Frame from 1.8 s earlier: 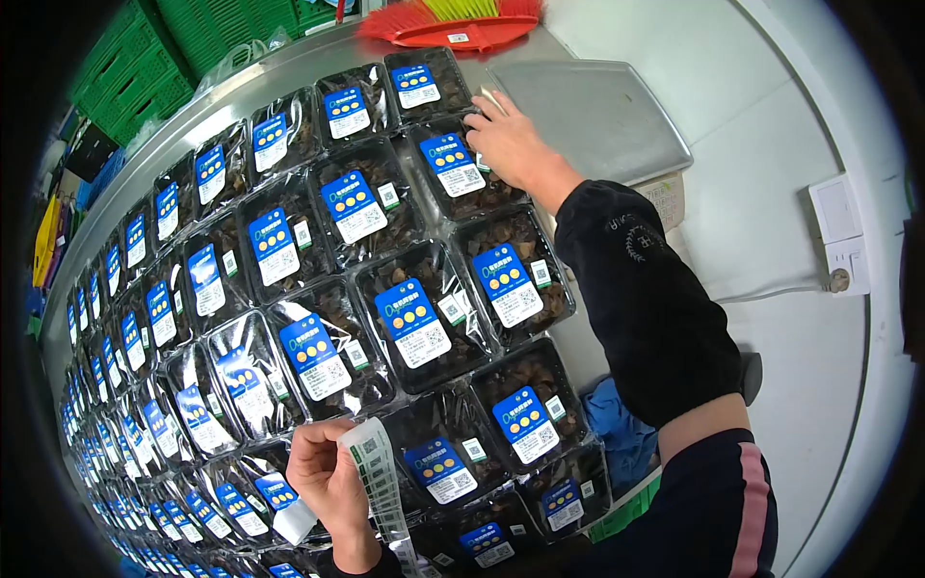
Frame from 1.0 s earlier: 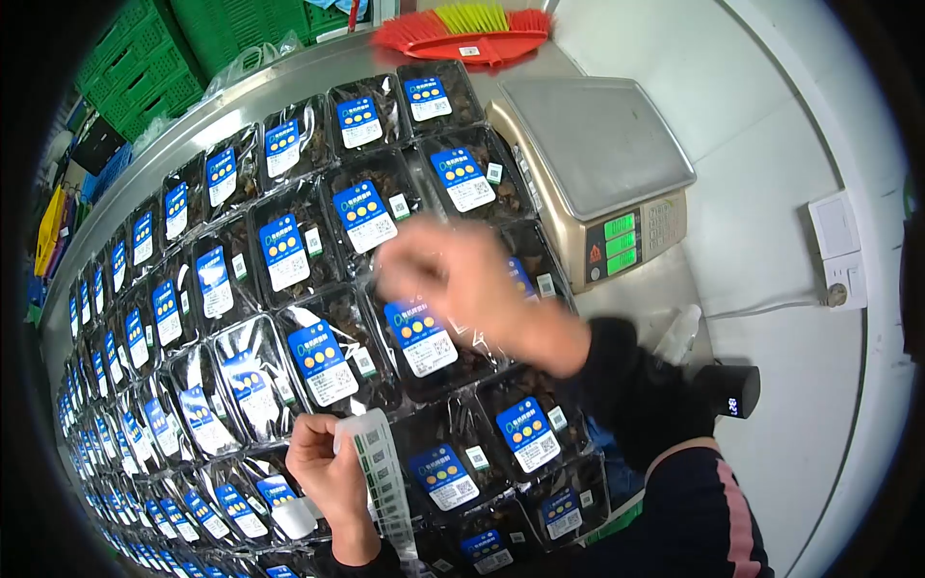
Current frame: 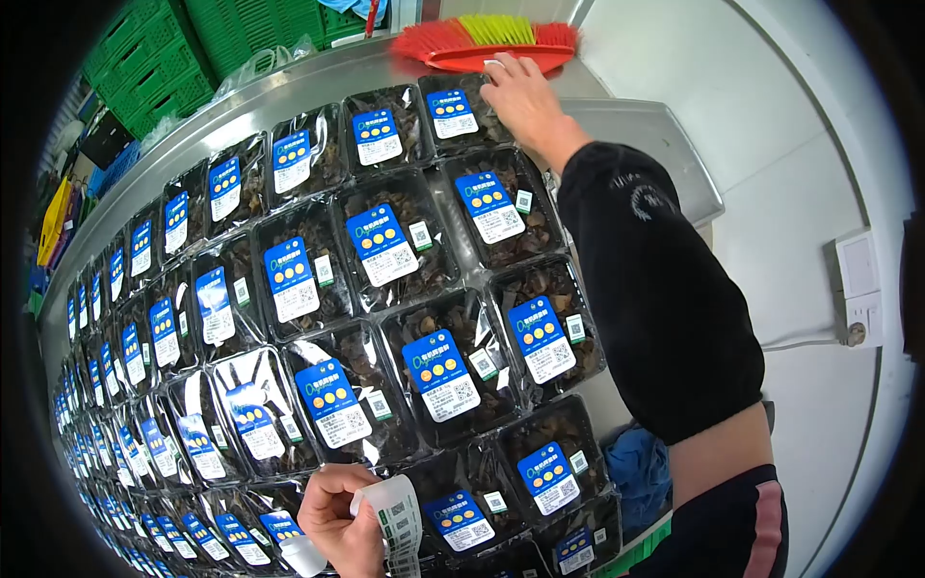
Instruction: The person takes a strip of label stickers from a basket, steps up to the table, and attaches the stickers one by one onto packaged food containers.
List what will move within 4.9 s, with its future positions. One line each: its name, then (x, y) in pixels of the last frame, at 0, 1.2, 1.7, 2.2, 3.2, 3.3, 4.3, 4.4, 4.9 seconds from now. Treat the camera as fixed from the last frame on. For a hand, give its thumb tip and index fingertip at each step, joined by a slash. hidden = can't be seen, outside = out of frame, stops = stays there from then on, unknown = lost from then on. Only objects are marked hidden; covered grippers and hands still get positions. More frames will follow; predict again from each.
strip of label stickers: (397, 523) (364, 494) (373, 496) (387, 531) (387, 562) (389, 574) hidden hidden hidden
left hand: (369, 484)/(361, 487) (330, 451)/(319, 470) (347, 458)/(332, 465) (361, 493)/(343, 506) (363, 533)/(346, 539) (365, 546)/(347, 551) unknown
right hand: (503, 100)/(495, 92) (363, 421)/(350, 402) (408, 136)/(397, 118) (532, 187)/(530, 181) (531, 214)/(531, 212) (532, 211)/(530, 208) unknown

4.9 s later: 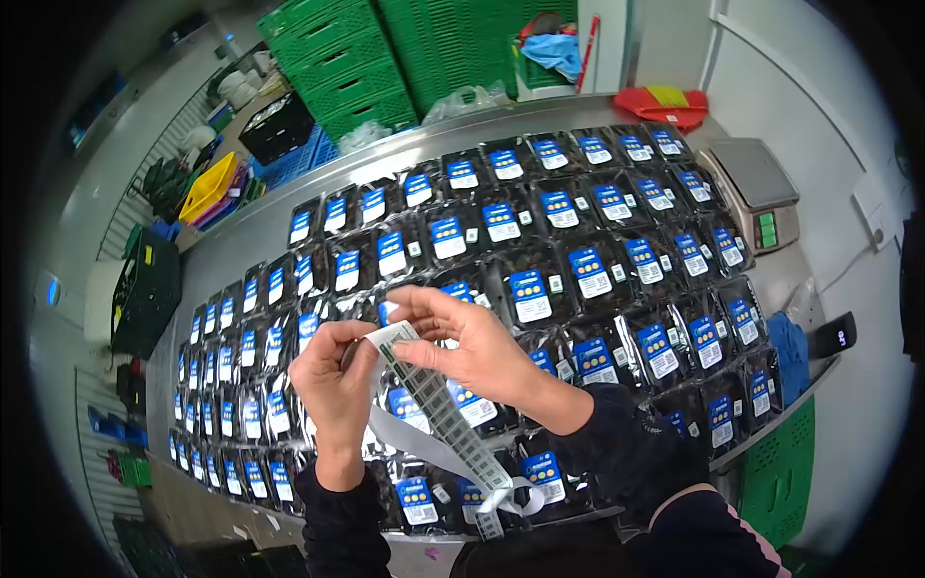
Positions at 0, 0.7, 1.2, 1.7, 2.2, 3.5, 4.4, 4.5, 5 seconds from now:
strip of label stickers: (431, 397) (507, 353) (508, 329) (511, 326) (513, 337) (504, 354) (489, 345) (487, 345) (479, 359)
left hand: (369, 338)/(365, 333) (479, 304)/(474, 304) (483, 309)/(482, 308) (485, 300)/(480, 297) (491, 310)/(480, 313) (482, 327)/(468, 332) (468, 326)/(462, 316) (467, 325)/(459, 324) (461, 334)/(448, 344)
right hand: (399, 350)/(389, 302) (541, 231)/(539, 230) (613, 143)/(606, 138) (581, 158)/(584, 151) (522, 281)/(520, 269) (513, 269)/(513, 263) (486, 276)/(484, 275) (485, 319)/(482, 315) (487, 181)/(483, 171)

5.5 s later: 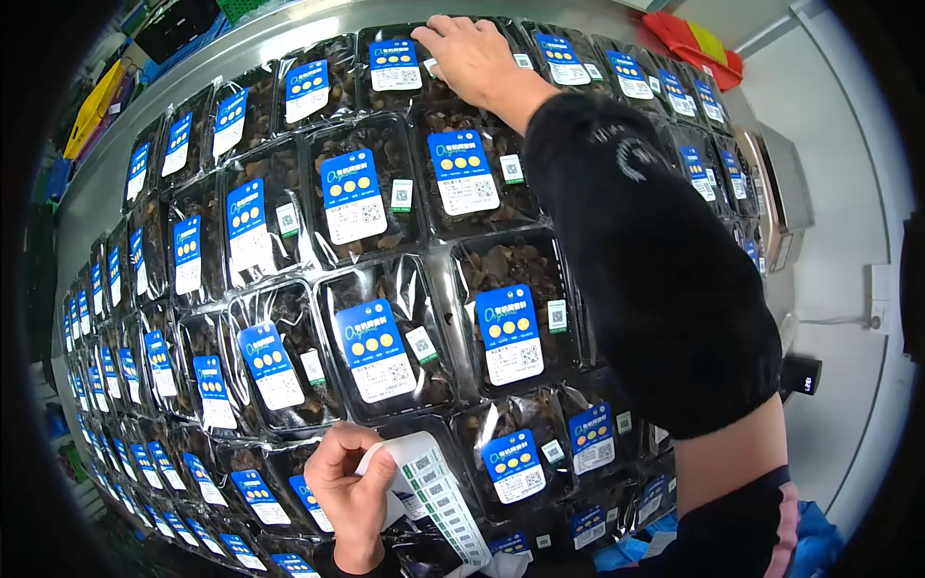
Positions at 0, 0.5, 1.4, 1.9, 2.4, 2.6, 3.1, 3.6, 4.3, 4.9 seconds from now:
strip of label stickers: (437, 494) (443, 536) (415, 514) outside hidden outside hidden hidden hidden hidden
left hand: (397, 445)/(378, 454) (389, 484)/(368, 502) (379, 475)/(363, 472) outside unknown
right hand: (439, 62)/(424, 35) (426, 485)/(418, 461) (331, 75)/(325, 56) outside outside unknown

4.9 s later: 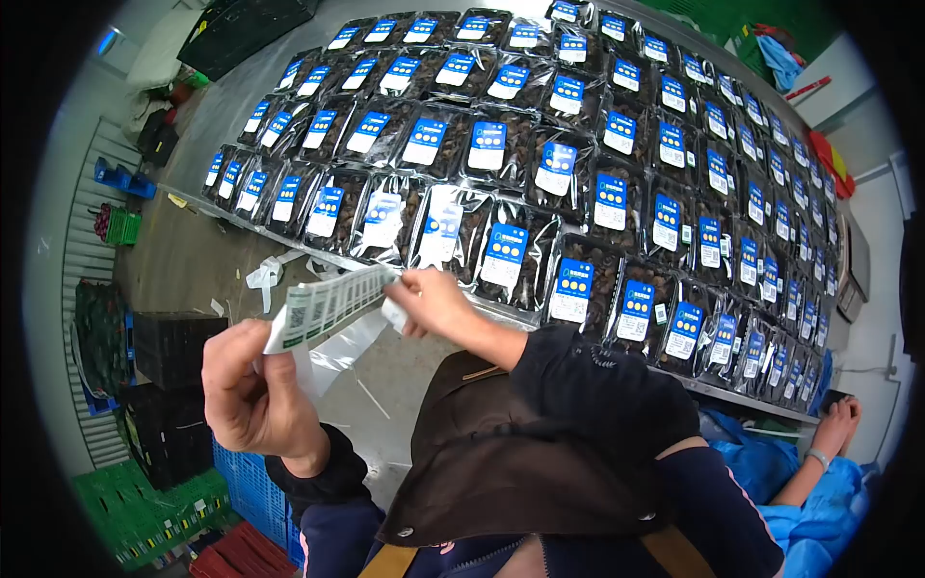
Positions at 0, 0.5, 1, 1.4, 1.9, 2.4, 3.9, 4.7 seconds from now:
strip of label stickers: (330, 306) (314, 312) (403, 253) (574, 179) (601, 140) (603, 131) (576, 118) (561, 110)
small QR code sticker: hidden hidden hidden hidden (709, 66) (670, 60) stops
left hand: (274, 337)/(256, 332) (209, 309)/(204, 304) (371, 228)/(364, 213) (536, 142)/(530, 139) (586, 105)/(583, 98) (592, 112)/(587, 108) (561, 97)/(558, 87) (549, 99)/(544, 97)
right hand: (386, 289)/(401, 308) (430, 328)/(413, 311) (442, 223)/(429, 182) (598, 138)/(599, 126) (705, 69)/(709, 69) (674, 61)/(674, 50) (599, 62)/(592, 61) (585, 13)/(585, 8)

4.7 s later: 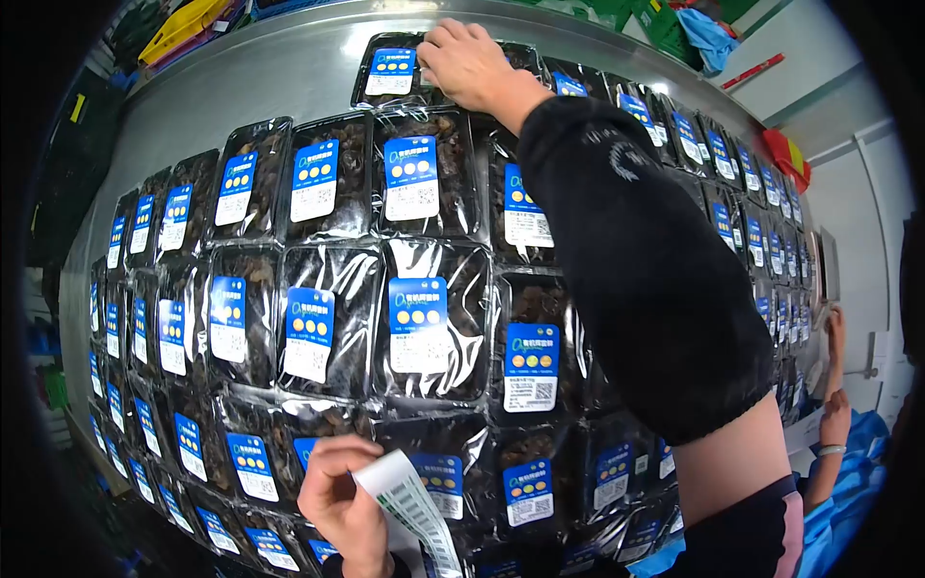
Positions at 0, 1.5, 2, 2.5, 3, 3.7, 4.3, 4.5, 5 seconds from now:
strip of label stickers: (410, 509) (510, 528) (541, 573) (511, 573) (475, 558) (445, 556) (392, 559) (385, 541) (401, 544)
left hand: (381, 464)/(370, 465) (482, 482)/(468, 483) (516, 533)/(505, 539) (480, 527)/(472, 521) (433, 519)/(418, 533) (405, 504)/(391, 493) (358, 504)/(346, 519) (351, 496)/(341, 508) (364, 500)/(349, 512)
right hand: (427, 71)/(427, 56) (572, 207)/(562, 184) (579, 227)/(582, 211) (553, 493)/(522, 461) (488, 512)/(481, 498) (442, 289)/(436, 245) (378, 516)/(364, 497) (324, 345)/(325, 336) (363, 475)/(357, 458)

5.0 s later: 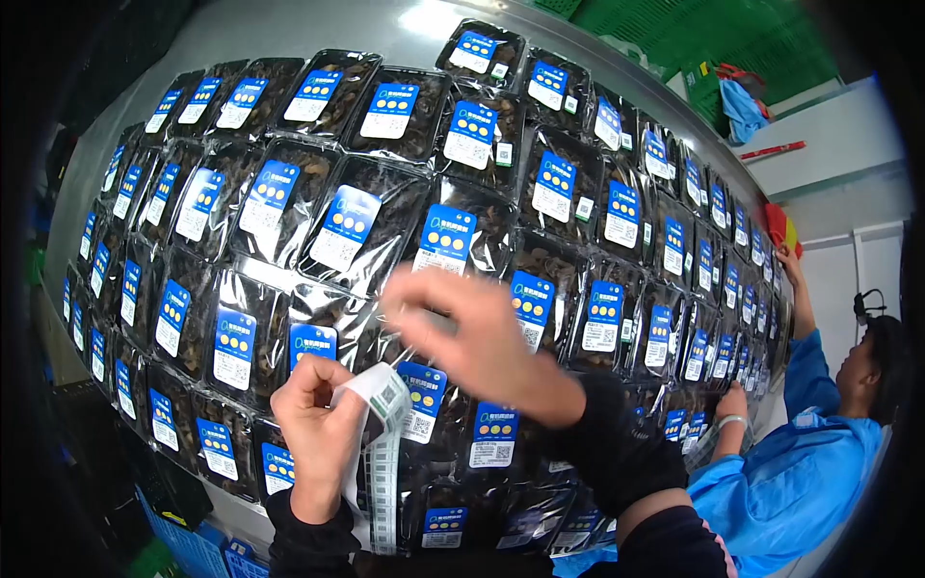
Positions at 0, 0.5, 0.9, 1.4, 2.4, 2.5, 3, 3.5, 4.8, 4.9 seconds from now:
strip of label stickers: (383, 433) (380, 422) (369, 441) (331, 440) (320, 446) (355, 480) (490, 571) (474, 564) outside outside
left hand: (361, 378)/(343, 388) (367, 380)/(361, 374) (346, 385)/(341, 380) (307, 381)/(297, 404) (287, 389)/(269, 366) (313, 422)/(292, 399) (470, 539)/(456, 535) (460, 544)/(451, 548) (437, 561)/(430, 566) (436, 553)/(423, 562)
right hand: (396, 321)/(395, 305) (423, 131)/(424, 109) (386, 331)/(377, 319) (326, 383)/(321, 364) (316, 338)/(308, 305) (359, 458)/(342, 417) (506, 549)/(505, 526) (494, 546)/(479, 527) outside/(460, 562) (464, 576)/(465, 560)

